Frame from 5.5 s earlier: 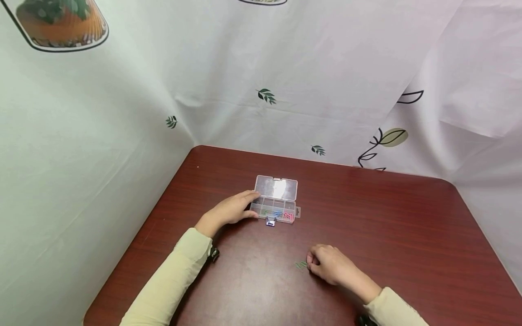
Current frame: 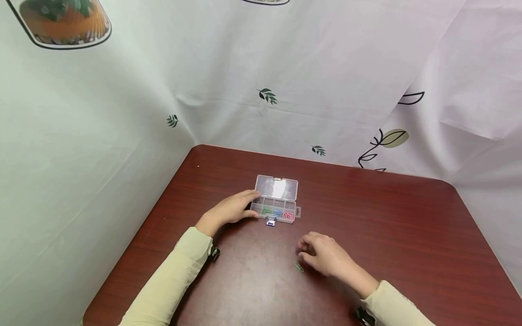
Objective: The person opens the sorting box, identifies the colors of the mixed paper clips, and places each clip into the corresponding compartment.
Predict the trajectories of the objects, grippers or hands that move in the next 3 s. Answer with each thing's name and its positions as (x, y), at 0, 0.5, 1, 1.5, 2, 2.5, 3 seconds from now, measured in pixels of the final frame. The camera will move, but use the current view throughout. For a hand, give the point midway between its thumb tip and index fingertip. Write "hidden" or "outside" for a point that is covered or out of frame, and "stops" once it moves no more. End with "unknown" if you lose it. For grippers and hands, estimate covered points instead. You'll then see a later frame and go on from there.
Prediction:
green paper clip: (299, 267) (299, 267) (299, 267) (296, 269) (294, 257) (285, 227) (278, 214)
right hand: (298, 255) (299, 268) (299, 275) (299, 274) (295, 260) (286, 229) (280, 214)

